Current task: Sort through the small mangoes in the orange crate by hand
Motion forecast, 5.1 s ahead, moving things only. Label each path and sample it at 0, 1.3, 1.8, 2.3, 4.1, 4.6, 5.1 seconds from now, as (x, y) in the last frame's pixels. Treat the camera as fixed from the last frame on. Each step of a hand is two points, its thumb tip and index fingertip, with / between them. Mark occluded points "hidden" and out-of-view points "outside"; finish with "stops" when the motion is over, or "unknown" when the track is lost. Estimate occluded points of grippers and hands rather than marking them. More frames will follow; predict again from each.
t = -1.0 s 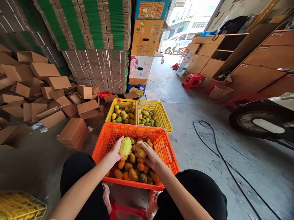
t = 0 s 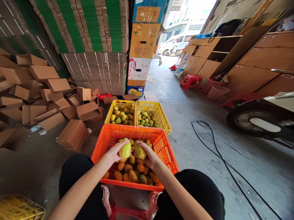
left hand: (130, 140)/(128, 141) (125, 139)/(124, 141) (123, 139)/(125, 142) (124, 138)/(126, 142) (127, 140)/(127, 141) (123, 141)/(128, 141) (126, 139)/(127, 141)

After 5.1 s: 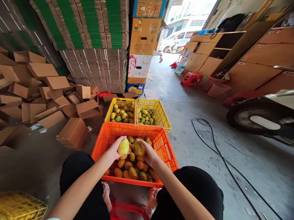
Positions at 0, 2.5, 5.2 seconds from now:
pale yellow-green mango: (124, 147) (122, 147) (107, 165)
left hand: (126, 137)/(127, 139) (123, 138)/(124, 138) (114, 156)/(110, 160)

